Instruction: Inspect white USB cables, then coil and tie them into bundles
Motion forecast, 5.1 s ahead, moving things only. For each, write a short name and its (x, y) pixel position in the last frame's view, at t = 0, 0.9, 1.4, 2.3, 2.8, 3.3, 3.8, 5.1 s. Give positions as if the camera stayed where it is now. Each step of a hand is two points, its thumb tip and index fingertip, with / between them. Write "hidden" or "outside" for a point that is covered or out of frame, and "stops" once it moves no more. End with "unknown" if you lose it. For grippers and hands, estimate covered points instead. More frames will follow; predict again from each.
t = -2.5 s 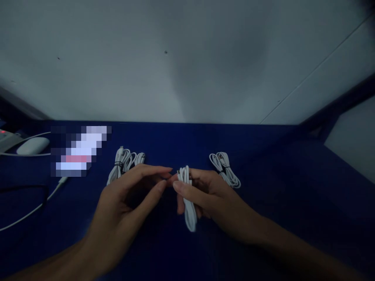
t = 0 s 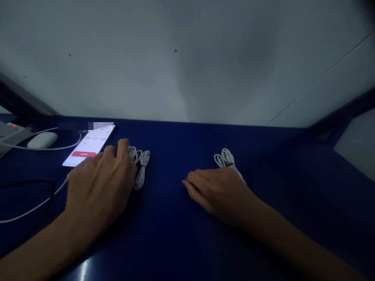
coiled white USB cable: hidden (177, 187) (181, 192) (178, 177) (174, 180) (174, 184) (170, 174) (174, 178)
black twist tie: hidden hidden hidden (176, 181) (168, 187) (167, 188) (166, 176) (169, 180)
left hand: (133, 158)/(128, 155) (176, 185)/(181, 165) (180, 184)/(186, 165) (183, 184)/(188, 192) (181, 195)/(181, 201) (178, 187)/(172, 194) (172, 181)/(174, 174) (175, 189)/(178, 177)
right hand: (186, 183)/(198, 195) (186, 178)/(179, 178) (172, 194)/(181, 191) (179, 184)/(184, 191) (182, 180)/(179, 189) (184, 179)/(187, 194) (182, 178)/(186, 192) (176, 192)/(179, 196)

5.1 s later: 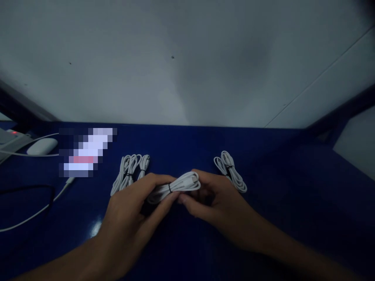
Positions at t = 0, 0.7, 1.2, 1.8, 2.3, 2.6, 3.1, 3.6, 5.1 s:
coiled white USB cable: (175, 186) (176, 186) (177, 185) (175, 182) (170, 180) (170, 181) (170, 184) (172, 182) (173, 190)
black twist tie: (170, 187) (169, 188) (170, 188) (178, 190) (180, 181) (186, 181) (188, 187) (183, 183) (187, 181)
left hand: (175, 195)/(178, 183) (169, 193)/(178, 183) (171, 194)/(183, 179) (175, 190)/(186, 180) (177, 183)/(178, 183) (175, 184)/(179, 181) (178, 190)/(175, 190) (177, 192)/(179, 187) (176, 191)/(179, 176)
right hand: (177, 199)/(180, 203) (175, 197)/(178, 201) (175, 201)/(176, 202) (177, 192)/(178, 200) (183, 185)/(183, 186) (188, 178)/(183, 172) (189, 187)/(185, 177) (187, 186)/(183, 181) (191, 179)/(190, 177)

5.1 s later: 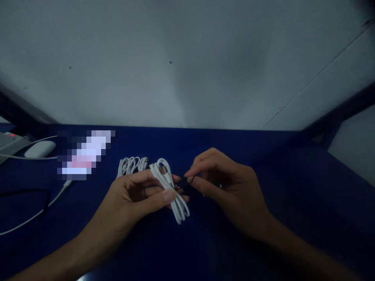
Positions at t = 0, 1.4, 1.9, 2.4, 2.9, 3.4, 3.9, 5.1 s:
coiled white USB cable: (171, 190) (165, 180) (163, 176) (163, 177) (162, 174) (166, 178) (171, 184) (161, 174)
black twist tie: (184, 182) (178, 196) (183, 193) (184, 186) (181, 180) (185, 174) (181, 186) (185, 183)
left hand: (174, 192)/(177, 177) (173, 190)/(173, 179) (172, 185)/(171, 177) (174, 183)/(172, 176) (170, 179)/(167, 171) (173, 182)/(174, 171) (175, 185)/(178, 172) (172, 179)/(168, 173)
right hand: (188, 179)/(187, 178) (182, 204)/(184, 210) (184, 202)/(187, 208) (190, 190)/(190, 196) (192, 183)/(191, 186) (202, 167)/(196, 169) (190, 187)/(190, 186) (181, 192)/(191, 197)

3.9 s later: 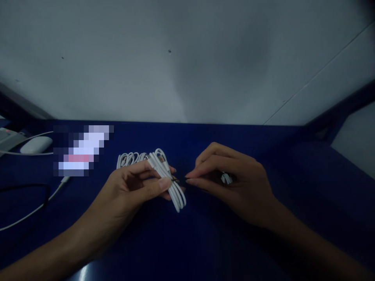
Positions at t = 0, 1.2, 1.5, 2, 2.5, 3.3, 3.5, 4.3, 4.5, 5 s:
coiled white USB cable: (169, 179) (158, 169) (158, 169) (156, 171) (162, 174) (163, 176) (162, 175) (168, 178) stops
left hand: (173, 179)/(177, 167) (170, 174)/(166, 167) (171, 175)/(165, 167) (169, 175)/(164, 168) (168, 183)/(168, 173) (169, 184)/(170, 175) (168, 183)/(169, 174) (174, 188)/(174, 179) stops
right hand: (189, 181)/(189, 180) (180, 187)/(190, 193) (176, 197)/(188, 199) (176, 197)/(187, 202) (194, 174)/(183, 179) (200, 168)/(188, 173) (199, 167)/(187, 172) (191, 173)/(185, 180) (192, 173)/(183, 180) (185, 176)/(183, 182)

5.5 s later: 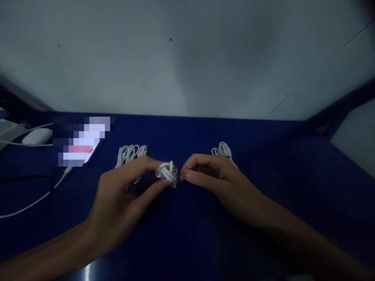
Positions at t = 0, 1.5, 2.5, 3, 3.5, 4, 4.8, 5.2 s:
coiled white USB cable: (168, 173) (154, 158) (166, 165) (164, 162) (163, 164) (161, 161) (148, 151) (155, 167)
black twist tie: (180, 176) (180, 157) (177, 171) (177, 168) (177, 169) (176, 173) (177, 166) hidden
left hand: (171, 180)/(175, 171) (162, 164)/(160, 159) (174, 175)/(173, 164) (174, 170)/(172, 159) (172, 171)/(171, 163) (173, 169)/(173, 160) (161, 154)/(156, 152) (162, 160)/(165, 171)
right hand: (183, 172)/(182, 184) (197, 152)/(194, 153) (186, 164)/(183, 175) (185, 163)/(184, 169) (186, 164)/(184, 166) (180, 171)/(181, 176) (183, 175)/(182, 178) (190, 165)/(195, 171)

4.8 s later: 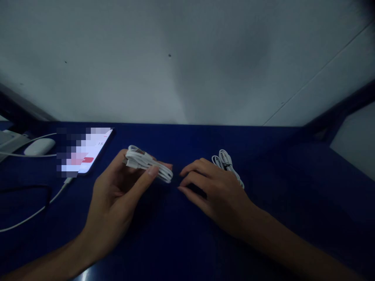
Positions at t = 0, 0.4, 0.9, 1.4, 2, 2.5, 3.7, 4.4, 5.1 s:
coiled white USB cable: (149, 164) (155, 179) (165, 184) (173, 186) (178, 183) (183, 194) (179, 182) (182, 191) (187, 192)
left hand: (161, 166)/(156, 164) (163, 172)/(166, 183) (169, 175)/(175, 173) (169, 178)/(179, 168) (170, 177)/(177, 162) (180, 192)/(187, 182) (162, 167)/(172, 170) (175, 183)/(179, 192) (175, 183)/(179, 185)
right hand: (184, 186)/(182, 189) (191, 175)/(196, 181) (189, 174)/(198, 181) (182, 184)/(182, 184) (181, 184)/(183, 188) (180, 181)/(175, 173) (185, 171)/(181, 181) (180, 178)/(173, 189) (183, 172)/(181, 195)

